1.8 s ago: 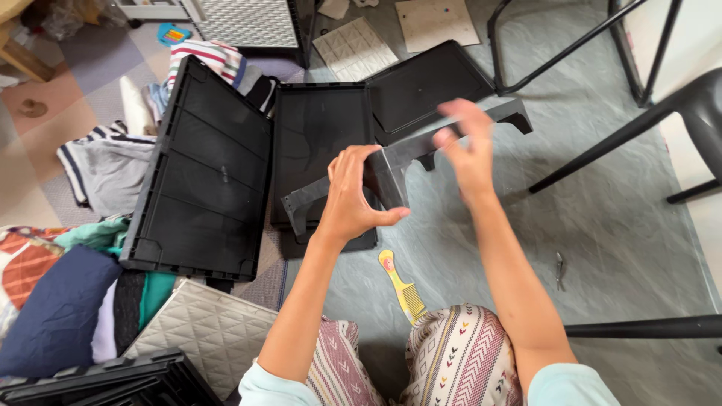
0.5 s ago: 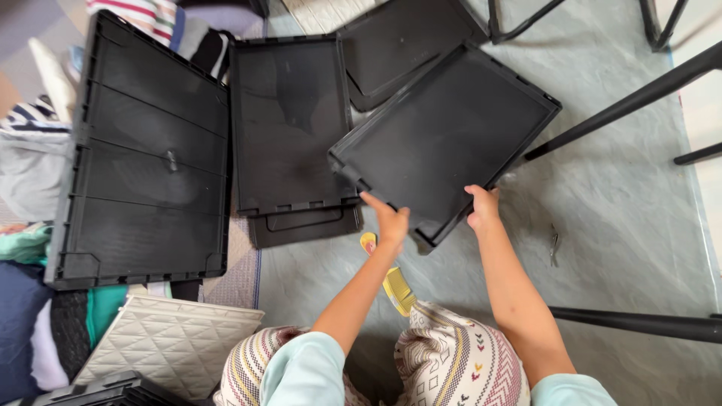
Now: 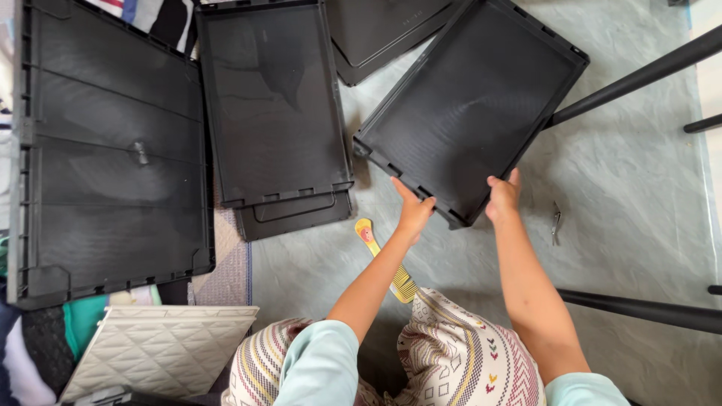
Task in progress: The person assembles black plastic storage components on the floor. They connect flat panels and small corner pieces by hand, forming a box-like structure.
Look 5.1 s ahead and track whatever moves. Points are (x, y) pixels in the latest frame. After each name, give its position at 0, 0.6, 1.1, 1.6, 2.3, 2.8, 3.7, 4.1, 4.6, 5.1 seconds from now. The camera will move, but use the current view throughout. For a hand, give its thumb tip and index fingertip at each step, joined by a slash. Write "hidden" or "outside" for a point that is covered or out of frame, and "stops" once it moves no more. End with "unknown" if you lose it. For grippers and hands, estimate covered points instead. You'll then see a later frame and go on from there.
flat black plastic back panel: (293, 214) (293, 214) (293, 214) (293, 214) (295, 203) (256, 183) (194, 253) (180, 237) (245, 194) (340, 82)
left hand: (432, 199)/(392, 180) (394, 188)/(363, 169) (353, 168)/(342, 152) (268, 189)/(257, 178) (264, 209)/(249, 204) (204, 196)/(203, 184) (106, 315)/(78, 301) (203, 339)/(161, 330) (252, 258)/(242, 245) (280, 137)/(268, 120)
right hand: (488, 177)/(503, 161) (454, 190)/(468, 186) (428, 172)/(433, 177) (357, 181)/(359, 170) (333, 198)/(335, 183) (313, 192)/(322, 163) (271, 253)/(267, 214) (239, 256)/(234, 242) (318, 150)/(307, 124) (426, 208)/(430, 188)

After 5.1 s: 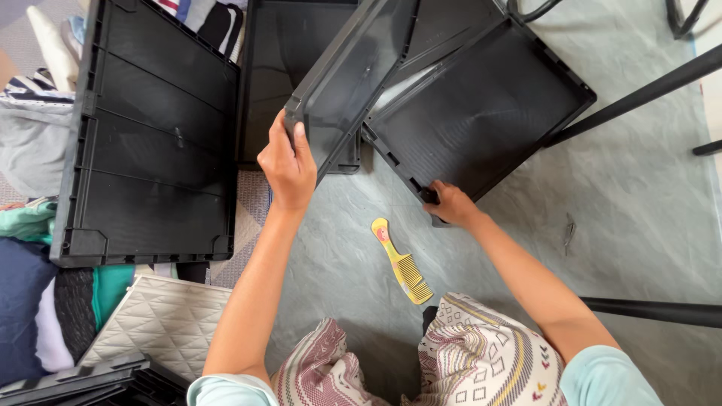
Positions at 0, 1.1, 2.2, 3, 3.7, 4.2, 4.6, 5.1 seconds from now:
black plastic base tray with feet: (479, 113) (482, 132) (430, 103) (417, 113) (424, 132) (483, 96) (489, 101) (435, 112)
flat black plastic back panel: (355, 73) (401, 68) (293, 78) (328, 100) (333, 91) (347, 50) (333, 78) (337, 64)
left hand: (300, 122)/(291, 106) (300, 112)/(290, 99) (214, 133)/(198, 125) (269, 171)/(264, 163) (243, 149)/(236, 138) (238, 117)/(226, 102) (268, 134)/(255, 119) (283, 124)/(283, 118)
right hand: (428, 206)/(433, 188) (485, 190)/(511, 185) (391, 145)/(390, 150) (486, 130)/(504, 121) (480, 154)/(482, 164) (534, 153)/(532, 157) (486, 172)/(478, 173) (416, 201)/(409, 205)

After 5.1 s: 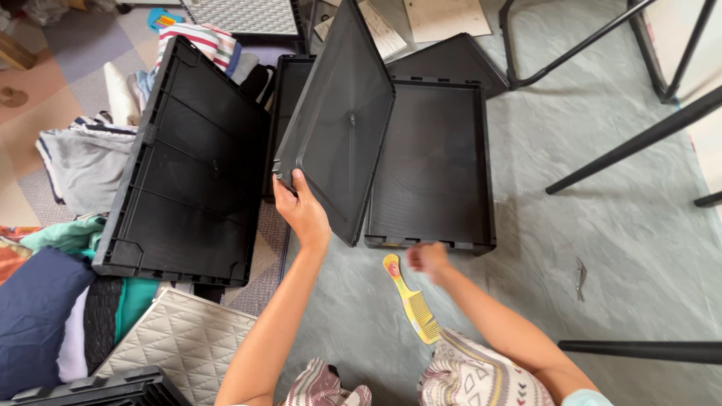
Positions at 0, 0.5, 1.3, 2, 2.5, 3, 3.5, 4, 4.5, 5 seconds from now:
black plastic base tray with feet: (431, 164) (422, 160) (457, 181) (470, 196) (455, 185) stops
flat black plastic back panel: (341, 122) (334, 114) (378, 111) (420, 125) (393, 121) (400, 124) (411, 127) (402, 133) (401, 138) (398, 139)
left hand: (296, 170)/(296, 164) (300, 163)/(300, 161) (329, 154)/(331, 157) (357, 152)/(359, 153) (332, 147)/(333, 147) (348, 160)/(346, 151) (362, 195)/(355, 197) (358, 192)/(346, 204) stops
right hand: (419, 248)/(412, 251) (474, 213)/(481, 224) (482, 261)/(482, 276) (471, 275)/(472, 284) (487, 197)/(484, 202) (457, 142)/(453, 136) (423, 107)/(438, 92) (403, 96)/(429, 69) (402, 101)/(427, 75) (400, 104)/(425, 77)

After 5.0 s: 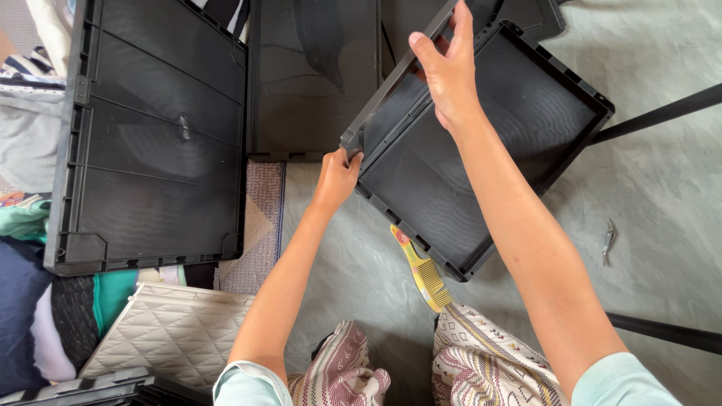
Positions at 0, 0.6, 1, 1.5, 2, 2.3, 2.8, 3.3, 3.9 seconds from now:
black plastic base tray with feet: (483, 149) (483, 149) (483, 149) (483, 149) (474, 153) (435, 159) (412, 163) (422, 167) (420, 171)
flat black plastic back panel: (408, 88) (404, 84) (419, 76) (421, 71) (420, 85) (386, 84) (352, 73) (372, 76) (377, 74)
left hand: (359, 154)/(345, 172) (356, 155)/(343, 166) (354, 158)/(351, 153) (356, 157)/(355, 160) (353, 174)/(349, 163) (312, 157)/(308, 155) (275, 161)/(262, 145) (290, 162)/(277, 160) (285, 165)/(272, 150)
right hand: (414, 41)/outside (402, 40)/(439, 1) (406, 47)/outside (419, 45)/(441, 0) (527, 175)/(557, 169) (484, 189)/(507, 199) (473, 189)/(494, 194) (488, 131)/(501, 125) (476, 76)/(483, 50)

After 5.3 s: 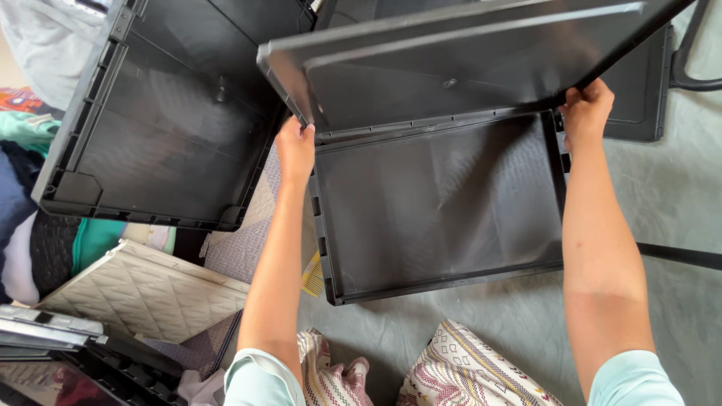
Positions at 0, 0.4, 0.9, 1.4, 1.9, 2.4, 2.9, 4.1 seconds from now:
flat black plastic back panel: (449, 77) (446, 76) (439, 79) (434, 81) (447, 84) (442, 88) (424, 69) (467, 82)
left hand: (313, 125)/(309, 115) (311, 131)/(306, 129) (308, 135)/(303, 133) (305, 135)/(301, 130) (302, 136)/(299, 132) (303, 134)/(294, 118) (294, 136)/(290, 129) (317, 154)/(307, 138)
right hand: (574, 93)/(565, 78) (568, 87)/(561, 73) (557, 87)/(553, 72) (554, 90)/(554, 78) (554, 88)/(555, 82) (546, 98)/(547, 95) (552, 104)/(548, 91) (450, 153)/(452, 108)

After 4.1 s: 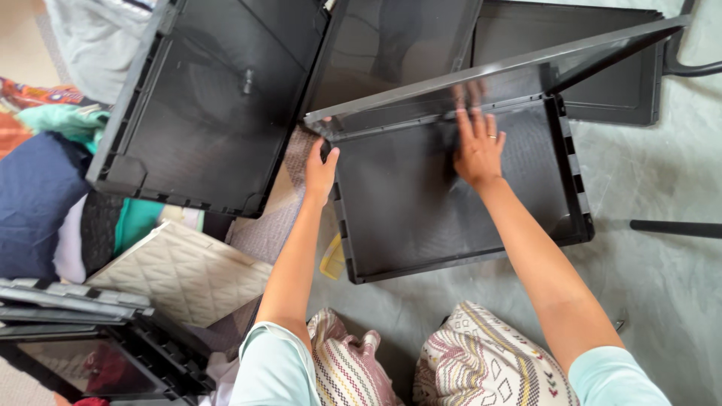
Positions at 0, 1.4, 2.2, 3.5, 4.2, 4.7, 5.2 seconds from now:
flat black plastic back panel: (479, 86) (445, 100) stops
stack of small black plastic side panels: (102, 344) (102, 344) (102, 344) (102, 344) (102, 344) (122, 391) (118, 405)
left hand: (336, 149)/(326, 135) (409, 163)/(411, 158) (563, 157)/(573, 138) (501, 165)/(507, 130) (230, 337)/(207, 328) (184, 316)/(168, 304) (182, 328)/(161, 320)
right hand: (461, 152)/(464, 110) (491, 162)/(492, 147) (568, 142)/(575, 121) (539, 139)/(539, 132) (275, 307)/(268, 297) (211, 305)/(187, 284) (177, 308)/(161, 289)

